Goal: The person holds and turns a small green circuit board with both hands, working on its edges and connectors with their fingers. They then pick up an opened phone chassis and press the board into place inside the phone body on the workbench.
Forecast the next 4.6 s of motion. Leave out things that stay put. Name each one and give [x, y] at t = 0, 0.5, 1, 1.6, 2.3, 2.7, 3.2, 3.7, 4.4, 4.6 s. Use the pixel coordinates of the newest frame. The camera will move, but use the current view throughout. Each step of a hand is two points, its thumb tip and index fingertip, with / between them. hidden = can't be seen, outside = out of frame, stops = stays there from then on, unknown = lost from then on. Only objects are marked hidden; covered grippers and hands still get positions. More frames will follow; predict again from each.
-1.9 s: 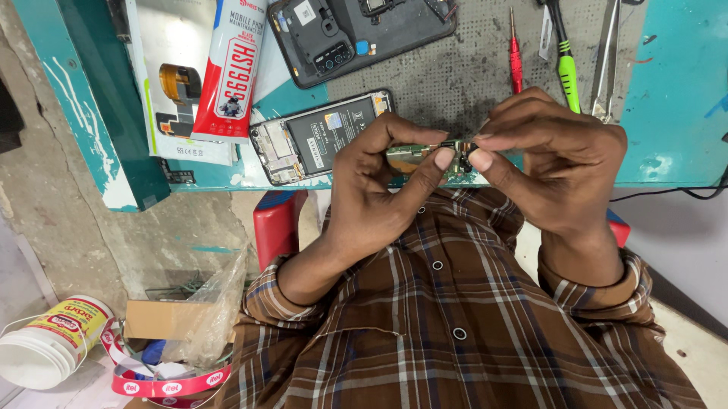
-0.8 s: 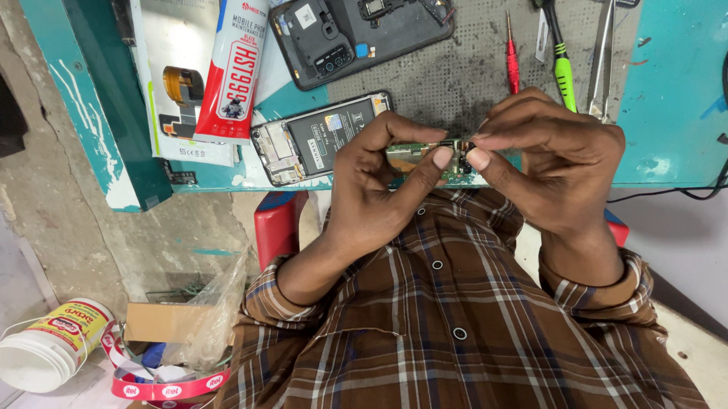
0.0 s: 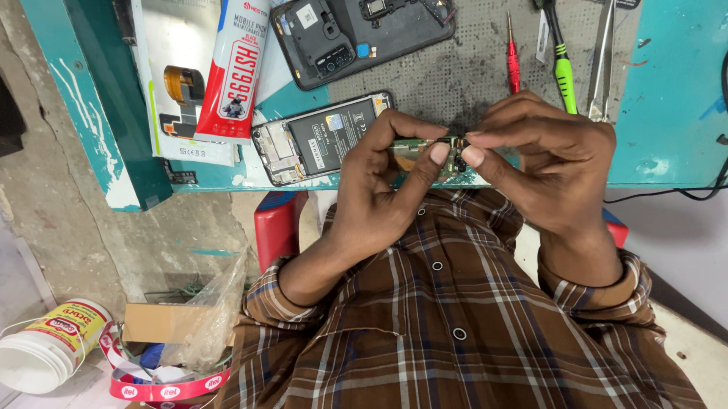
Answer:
small green circuit board: [427, 157] [428, 158] [427, 160] [416, 160] [407, 155] [432, 127] [474, 109] [474, 109] [474, 109] [473, 116]
opened phone chassis with battery: [324, 139] [324, 139] [324, 139] [324, 139] [324, 139] [324, 139] [324, 139] [331, 149] [374, 134] [369, 139]
left hand: [441, 153]/[440, 139] [445, 154]/[444, 140] [443, 153]/[446, 138] [441, 157]/[419, 138] [429, 147]/[402, 125] [428, 122]/[410, 86] [263, 181]/[261, 178] [236, 188]/[253, 194] [367, 142]/[348, 114] [369, 145]/[349, 108]
right hand: [470, 152]/[476, 134] [467, 155]/[473, 135] [468, 153]/[473, 138] [459, 159]/[462, 142] [445, 158]/[446, 142] [444, 155]/[466, 104] [480, 115]/[497, 89] [368, 180]/[352, 121] [439, 173]/[465, 127] [450, 148]/[479, 113]

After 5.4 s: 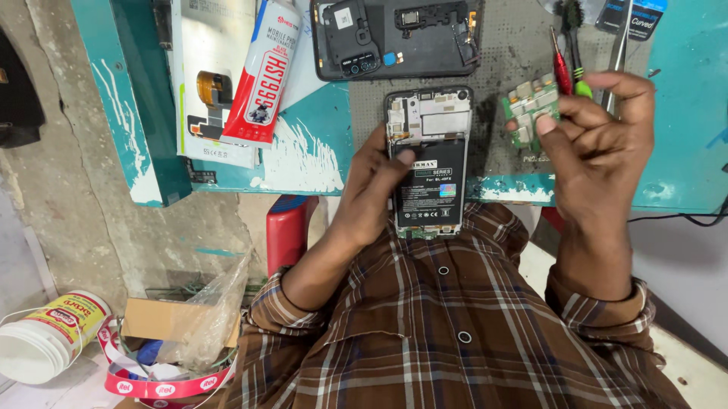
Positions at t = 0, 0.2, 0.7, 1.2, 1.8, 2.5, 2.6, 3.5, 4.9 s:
small green circuit board: [530, 112] [539, 114] [504, 148] [527, 134] [485, 154] [508, 153] [511, 135] [530, 127] [472, 172]
opened phone chassis with battery: [429, 162] [435, 175] [446, 187] [447, 196] [444, 197] [443, 197] [444, 197] [445, 195] [456, 206]
left hand: [408, 149]/[425, 124] [415, 141]/[437, 144] [467, 175]/[463, 167] [469, 187]/[460, 158] [474, 189]/[459, 152] [469, 189]/[453, 154] [470, 188]/[453, 156] [464, 184]/[447, 156] [478, 205]/[460, 162]
right hand: [541, 120]/[590, 73] [546, 127]/[571, 78] [519, 145]/[529, 116] [542, 132]/[571, 101] [495, 167]/[513, 139] [529, 134]/[534, 132] [539, 126]/[535, 115] [515, 166]/[518, 169] [470, 176]/[466, 145]

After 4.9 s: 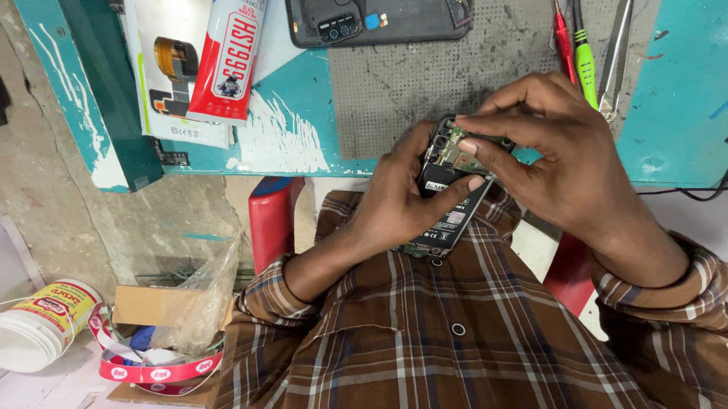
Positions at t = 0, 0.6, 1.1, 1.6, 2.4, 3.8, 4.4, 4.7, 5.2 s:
small green circuit board: [466, 148] [469, 150] [473, 151] [448, 130] [446, 130] [442, 128] [400, 98] [401, 131] [401, 144]
opened phone chassis with battery: [449, 185] [455, 188] [454, 193] [440, 174] [443, 173] [439, 169] [432, 133] [444, 156] [446, 170]
left hand: [473, 184]/[454, 138] [441, 164]/[450, 147] [443, 162]/[437, 174] [421, 138]/[439, 131] [432, 156]/[434, 125] [432, 155]/[431, 129] [408, 135]/[400, 114] [416, 142]/[412, 97] [430, 150]/[425, 110]
right hand: [465, 152]/[461, 119] [468, 152]/[467, 122] [456, 155]/[453, 131] [471, 145]/[466, 97] [472, 147]/[475, 90] [476, 146]/[474, 91] [432, 203]/[478, 98] [451, 214]/[470, 114] [449, 223]/[470, 126]

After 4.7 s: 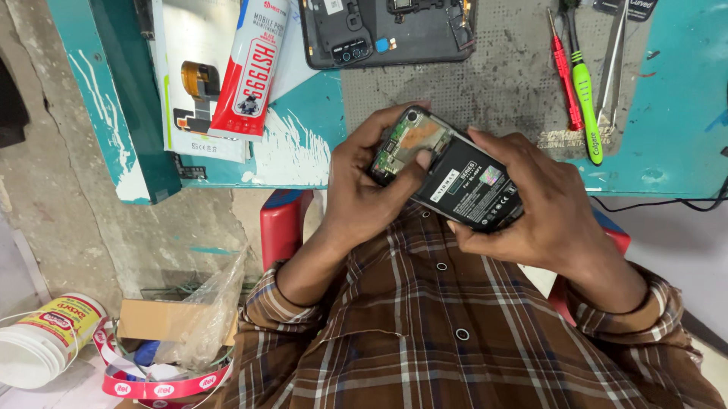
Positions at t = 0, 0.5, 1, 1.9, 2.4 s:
small green circuit board: [407, 147] [408, 160] [431, 180] [422, 154] [398, 123]
opened phone chassis with battery: [448, 170] [450, 184] [468, 190] [463, 168] [441, 127]
left hand: [422, 157]/[417, 116] [435, 164]/[430, 128] [453, 187]/[446, 135] [441, 154]/[432, 117] [369, 144]/[353, 112]
right hand: [455, 226]/[472, 131] [454, 234]/[472, 142] [469, 190]/[468, 151] [467, 167]/[470, 118] [451, 170]/[462, 86]

